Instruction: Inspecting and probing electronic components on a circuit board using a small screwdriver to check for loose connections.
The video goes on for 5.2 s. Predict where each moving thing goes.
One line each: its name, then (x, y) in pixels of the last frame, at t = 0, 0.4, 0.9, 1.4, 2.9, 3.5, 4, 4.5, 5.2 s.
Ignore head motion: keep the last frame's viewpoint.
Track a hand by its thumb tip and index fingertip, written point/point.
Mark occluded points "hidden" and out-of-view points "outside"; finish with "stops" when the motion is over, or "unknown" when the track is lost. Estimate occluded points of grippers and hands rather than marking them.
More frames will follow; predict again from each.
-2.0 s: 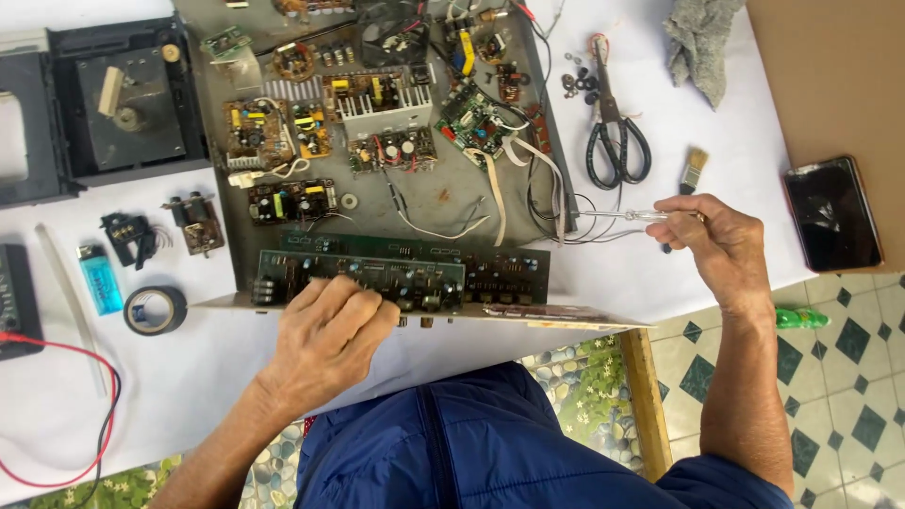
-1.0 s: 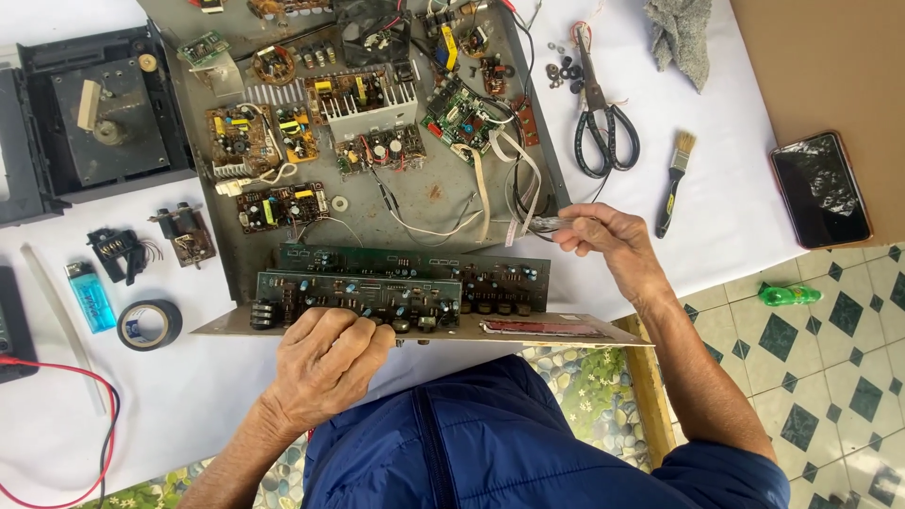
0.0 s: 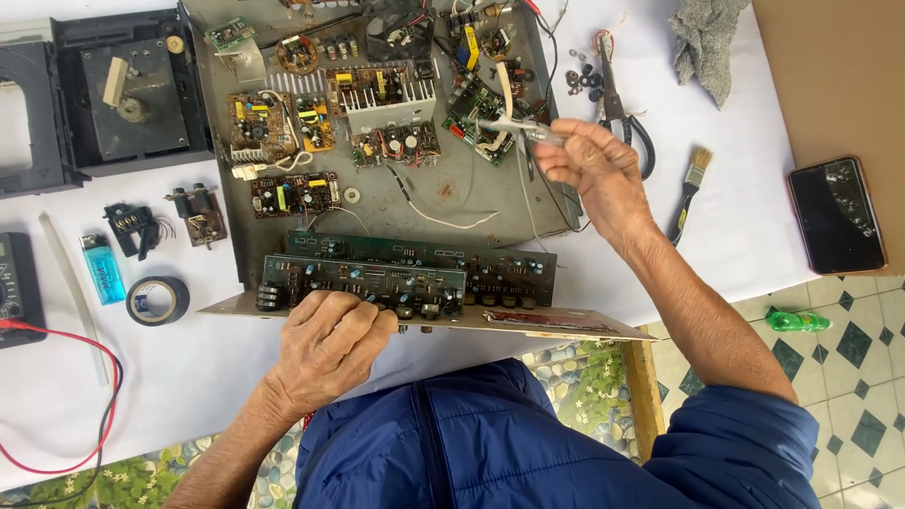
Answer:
beige amplifier front panel with circuit boards: (427, 305) (426, 293) (435, 276) (430, 277) (419, 240) (418, 255) (408, 258) (395, 261) (426, 238)
small clear-handled screwdriver: (532, 131) (586, 51) (679, 84) (528, 156) (624, 91) (578, 167) (579, 161) (616, 156) (608, 272)
bunch of loose black and white wires: (515, 130) (591, 94) (604, 98) (579, 177) stops
left hand: (373, 321)/(384, 324) (366, 299)/(385, 310) (374, 288)/(397, 294) (390, 299)/(394, 300) (355, 233)/(376, 252) (385, 259)/(381, 272) (375, 257)/(374, 271) (354, 258)/(351, 279) (361, 231)/(354, 242)
right hand: (574, 135)/(556, 123) (637, 59)/(617, 52) (719, 73)/(712, 61) (557, 146)/(549, 139) (699, 106)/(678, 93) (632, 176)/(619, 167) (636, 171)/(621, 163) (677, 167)/(663, 159) (639, 276)/(636, 272)

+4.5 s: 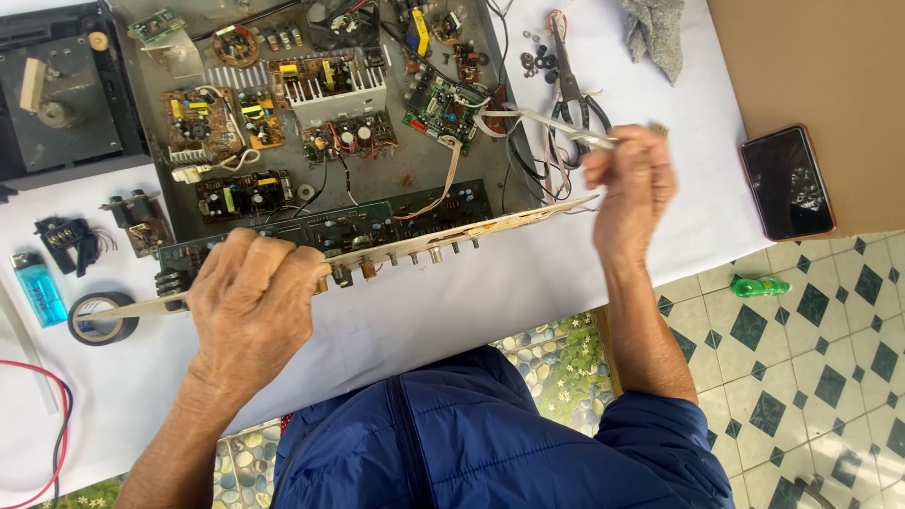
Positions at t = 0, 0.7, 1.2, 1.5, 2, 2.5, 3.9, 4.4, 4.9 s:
beige amplifier front panel with circuit boards: (353, 252) (382, 226) (386, 223) (384, 234) (379, 223) (356, 238) (375, 238) (457, 238) (384, 250)
small clear-handled screwdriver: (574, 131) (575, 249) (592, 235) (586, 194) (614, 148) (616, 139) (635, 136) (689, 197) (753, 270)
bunch of loose black and white wires: (534, 158) (534, 158) (534, 158) (552, 151) (567, 131) (570, 124) (494, 194) stops
left hand: (309, 252)/(307, 274) (310, 222)/(305, 235) (309, 219)/(311, 235) (319, 226)/(315, 242) (296, 215)/(316, 243) (279, 233)/(317, 256) (322, 235)/(342, 251) (404, 214)/(426, 231) (342, 242)/(353, 252)
right hand: (633, 140)/(620, 132) (606, 252)/(602, 248) (623, 248)/(616, 242) (630, 208)/(622, 205) (649, 151)/(638, 149) (651, 142)/(641, 144) (678, 144)/(670, 140) unknown

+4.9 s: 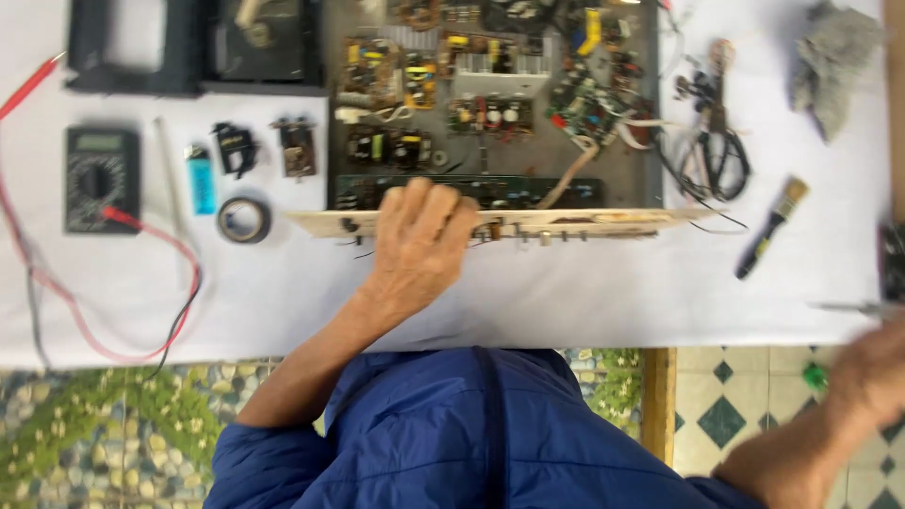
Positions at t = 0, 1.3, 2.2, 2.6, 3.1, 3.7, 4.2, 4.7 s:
beige amplifier front panel with circuit boards: (498, 218) (450, 230) (454, 230) (452, 223) (453, 229) (451, 225) (457, 223) (458, 220)
small clear-handled screwdriver: (868, 308) (690, 205) (677, 215) (684, 214) (687, 218) (600, 302) (591, 263) (641, 281)
left hand: (462, 202)/(466, 215) (241, 256)/(264, 198) (237, 253)/(272, 193) (234, 244)/(265, 186) (242, 250)/(264, 197) (257, 235)/(276, 206) (260, 232)/(284, 207) (261, 230)/(288, 211)
right hand: (898, 256)/(885, 238) (655, 196)/(665, 193) (646, 200)/(656, 188) (647, 191)/(657, 175) (644, 207)/(659, 183) (566, 269)/(571, 267) (508, 253)/(497, 249) (567, 258)/(557, 257)

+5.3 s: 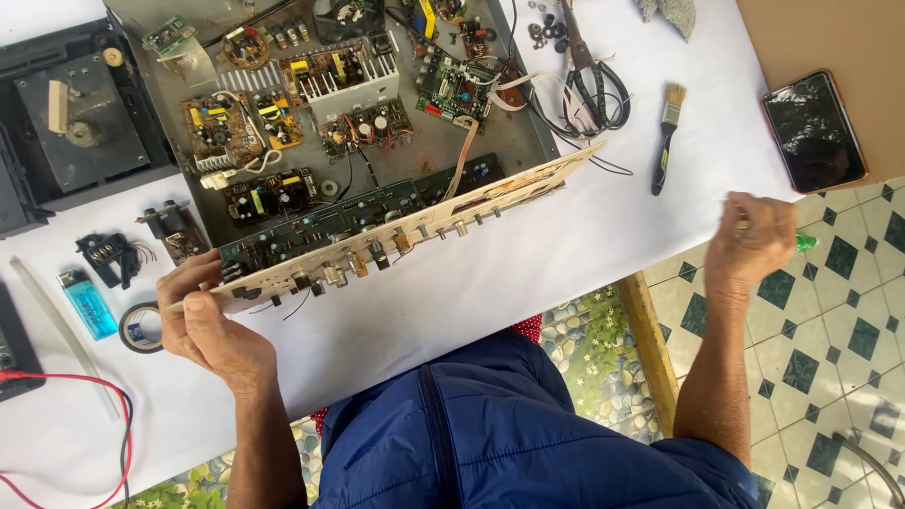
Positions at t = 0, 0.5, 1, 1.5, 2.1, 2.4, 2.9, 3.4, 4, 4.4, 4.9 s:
beige amplifier front panel with circuit boards: (396, 229) (397, 228) (400, 226) (401, 238) (416, 268) (418, 276) (427, 291) (432, 295) (416, 296) (414, 274) (407, 268)
small clear-handled screwdriver: (744, 229) (764, 258) (653, 184) (622, 186) (648, 236) (632, 265) (628, 278) (620, 289) (603, 291) (599, 282) (596, 287)
left hand: (196, 296)/(215, 269) (198, 295)/(215, 270) (173, 294)/(217, 273) (176, 313)/(223, 273) (219, 378)/(237, 318) (217, 391)/(230, 330) (265, 396)/(219, 345) (261, 400)/(233, 353) (244, 417)/(217, 360) (247, 389)/(218, 334) (240, 366)/(210, 318)
right hand: (741, 199)/(733, 190) (757, 261)/(756, 253) (615, 168)/(625, 134) (581, 169)/(588, 142) (615, 210)/(597, 203) (610, 223)/(602, 206) (609, 237)/(604, 207) (614, 244)/(613, 213) (599, 249)/(601, 220) (600, 241)/(606, 220) (581, 244)/(581, 228)

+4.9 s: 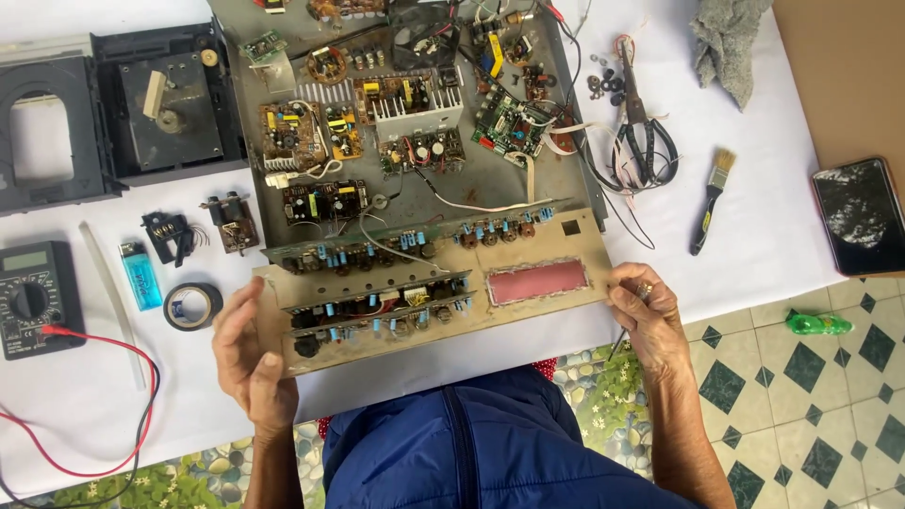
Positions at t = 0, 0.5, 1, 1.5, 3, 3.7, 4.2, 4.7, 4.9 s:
beige amplifier front panel with circuit boards: (441, 288) (439, 288) (437, 303) (449, 307) (449, 295) (443, 312) (443, 312) (446, 301) (448, 298)
small clear-handled screwdriver: (622, 336) (635, 296) (642, 306) (651, 310) (639, 300) (674, 302) (539, 318) (455, 272) (454, 253)
left hand: (273, 357)/(254, 307) (284, 334)/(257, 312) (275, 349)/(264, 323) (276, 354)/(278, 321) (294, 332)/(278, 303) (282, 346)/(263, 318) (310, 328)/(284, 295) (314, 271)/(308, 259) (313, 259)/(303, 245)
right hand: (613, 291)/(614, 276) (602, 295)/(603, 274) (611, 301)/(616, 276) (617, 311)/(623, 285) (606, 291)/(617, 262) (648, 287)/(646, 268) (516, 352)/(492, 299) (423, 290)/(420, 276) (429, 274)/(431, 249)

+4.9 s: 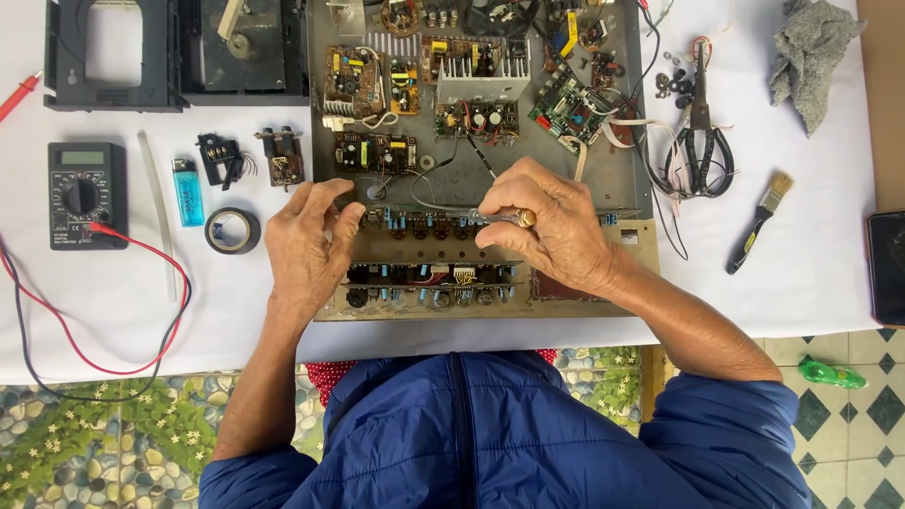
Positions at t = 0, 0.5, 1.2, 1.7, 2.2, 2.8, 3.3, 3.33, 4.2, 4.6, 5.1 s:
small clear-handled screwdriver: (503, 216) (475, 188) (467, 183) (482, 173) (489, 167) (505, 163) (507, 162) (507, 163) (517, 177) (511, 177) (510, 197)
left hand: (358, 203)/(351, 188) (352, 182)/(343, 163) (440, 301)/(450, 280) (432, 306)/(448, 281) (437, 286)/(441, 282) (432, 303)/(438, 303) (395, 308)/(313, 279) (392, 308)/(302, 279) (396, 312)/(314, 270) (395, 318)/(313, 270) (392, 323)/(314, 274)
right hand: (475, 232)/(482, 209) (461, 202)/(467, 179) (460, 180)/(470, 164) (476, 168)/(480, 158) (488, 168)/(489, 152) (504, 165)/(507, 150) (506, 156)/(511, 144) (507, 155)/(511, 144) (516, 173)/(515, 163) (507, 170)/(507, 158) (505, 198)/(507, 186)

